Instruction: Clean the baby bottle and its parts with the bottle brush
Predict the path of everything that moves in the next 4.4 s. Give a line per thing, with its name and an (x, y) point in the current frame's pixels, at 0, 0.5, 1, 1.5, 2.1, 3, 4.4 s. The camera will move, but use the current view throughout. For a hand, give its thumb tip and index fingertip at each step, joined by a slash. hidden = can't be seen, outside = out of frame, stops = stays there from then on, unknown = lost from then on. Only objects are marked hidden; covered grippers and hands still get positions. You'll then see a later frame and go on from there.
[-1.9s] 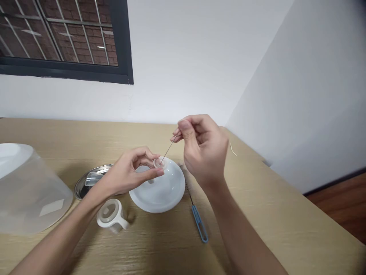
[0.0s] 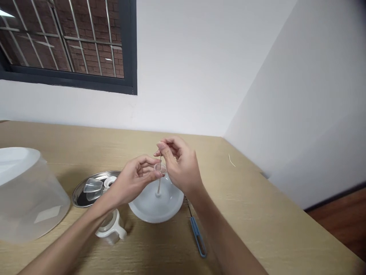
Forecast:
thin wire straw brush: (160, 170) (151, 175) (170, 165) (176, 171) (172, 170) (153, 179) (185, 161)
clear bottle straw with disc and weighted ball: (160, 178) (150, 181) (163, 185) (167, 194) (172, 197) (153, 177) (169, 189)
left hand: (163, 172)/(160, 166) (158, 156)/(158, 161) (166, 171)/(166, 186) (169, 176)/(174, 191) (172, 177)/(183, 181) (158, 156)/(167, 159) (168, 179)/(182, 188)
right hand: (158, 143)/(159, 147) (157, 144)/(156, 148) (180, 132)/(178, 137) (189, 132)/(185, 137) (176, 132)/(173, 139) (154, 144)/(152, 149) (207, 128)/(200, 131)

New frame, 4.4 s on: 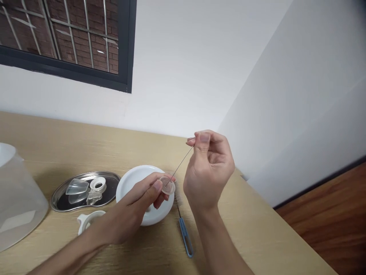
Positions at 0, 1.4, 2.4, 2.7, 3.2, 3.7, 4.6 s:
thin wire straw brush: (181, 163) (140, 184) (181, 168) (180, 167) (164, 171) (157, 172) (154, 172)
clear bottle straw with disc and weighted ball: (163, 191) (141, 182) (159, 195) (163, 199) (159, 192) (153, 188) (150, 186)
left hand: (163, 181)/(175, 190) (144, 156)/(152, 170) unknown
right hand: (204, 133)/(197, 136) (145, 148)/(142, 156) (200, 133)/(195, 138) (196, 133)/(191, 137) (172, 137)/(168, 143) (162, 141)/(160, 147) (158, 144)/(156, 150)

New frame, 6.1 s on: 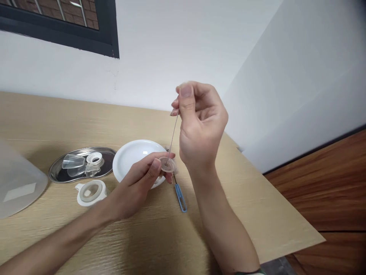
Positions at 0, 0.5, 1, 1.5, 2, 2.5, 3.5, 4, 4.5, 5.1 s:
thin wire straw brush: (173, 137) (157, 137) (153, 137) (150, 139) (149, 139) (143, 145) (141, 161) (143, 170) (149, 144) (166, 140)
clear bottle straw with disc and weighted ball: (165, 169) (150, 164) (148, 163) (147, 161) (147, 161) (144, 159) (142, 165) (142, 180) (146, 165) (160, 173)
left hand: (159, 159)/(176, 159) (149, 147)/(158, 164) (147, 143)/(158, 161) (146, 142)/(156, 160) (144, 140)/(154, 161) (142, 137)/(151, 153) (137, 135)/(150, 133) (137, 136)/(151, 148) (145, 139)/(153, 159) (156, 157)/(172, 163)
right hand: (190, 77)/(180, 92) (165, 94)/(161, 100) (158, 95)/(155, 103) (154, 99)/(152, 106) (151, 99)/(149, 108) (141, 104)/(141, 113) (134, 109)/(136, 119) (138, 103)/(139, 122) (146, 101)/(145, 112) (178, 88)/(172, 97)

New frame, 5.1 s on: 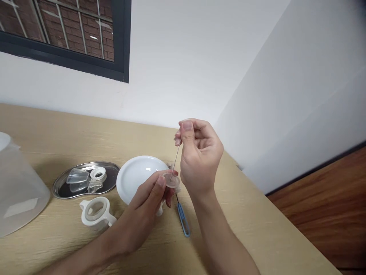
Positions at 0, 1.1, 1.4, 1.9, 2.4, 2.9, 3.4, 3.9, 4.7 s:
thin wire straw brush: (175, 161) (182, 162) (172, 161) (165, 162) (162, 164) (160, 165) (149, 177) (157, 165) (177, 160)
clear bottle straw with disc and weighted ball: (167, 191) (171, 194) (166, 191) (159, 188) (158, 186) (157, 187) (149, 181) (155, 182) (167, 193)
left hand: (164, 175)/(177, 181) (168, 180)/(182, 181) (166, 174)/(178, 180) (163, 166)/(168, 187) (159, 163)/(169, 178) (161, 163)/(167, 177) (151, 153)/(162, 163) (155, 160)/(160, 177) (163, 178)/(176, 185)
right hand: (185, 120)/(180, 126) (196, 117)/(191, 122) (180, 122)/(176, 126) (170, 124)/(166, 130) (166, 126)/(163, 132) (163, 128)/(161, 133) (150, 134)/(150, 140) (157, 131)/(156, 136) (191, 120)/(187, 124)

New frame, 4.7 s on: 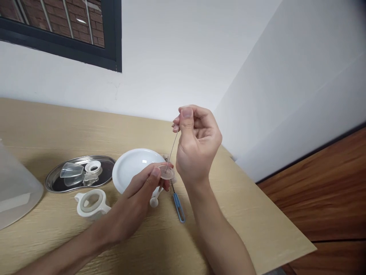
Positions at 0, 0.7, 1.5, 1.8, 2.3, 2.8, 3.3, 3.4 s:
thin wire straw brush: (172, 150) (165, 153) (163, 152) (162, 154) (152, 150) (139, 169) (158, 150) (163, 146)
clear bottle straw with disc and weighted ball: (162, 183) (159, 181) (158, 175) (158, 181) (148, 169) (139, 166) (153, 170) (155, 170)
left hand: (157, 168)/(171, 175) (160, 164)/(170, 170) (156, 164)/(164, 175) (158, 163)/(166, 181) (148, 153)/(158, 166) (141, 140)/(146, 151) (154, 157)/(162, 160) (156, 159)/(166, 162)
right hand: (185, 108)/(181, 113) (173, 112)/(168, 117) (174, 111)/(172, 116) (171, 111)/(169, 116) (159, 116)/(157, 121) (135, 131)/(135, 137) (165, 113)/(162, 120) (173, 111)/(169, 117)

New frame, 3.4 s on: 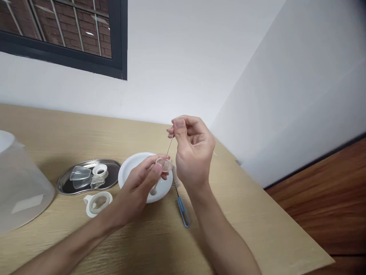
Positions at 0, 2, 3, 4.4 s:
thin wire straw brush: (168, 150) (151, 161) (210, 137) (217, 135)
clear bottle straw with disc and weighted ball: (160, 173) (150, 170) (160, 169) (97, 181)
left hand: (161, 163)/(170, 166) (151, 154)/(158, 163) (162, 171)/(164, 162) (108, 172)/(105, 171)
right hand: (177, 118)/(173, 124) (152, 129)/(151, 134) (256, 105)/(247, 113) (260, 103)/(252, 107)

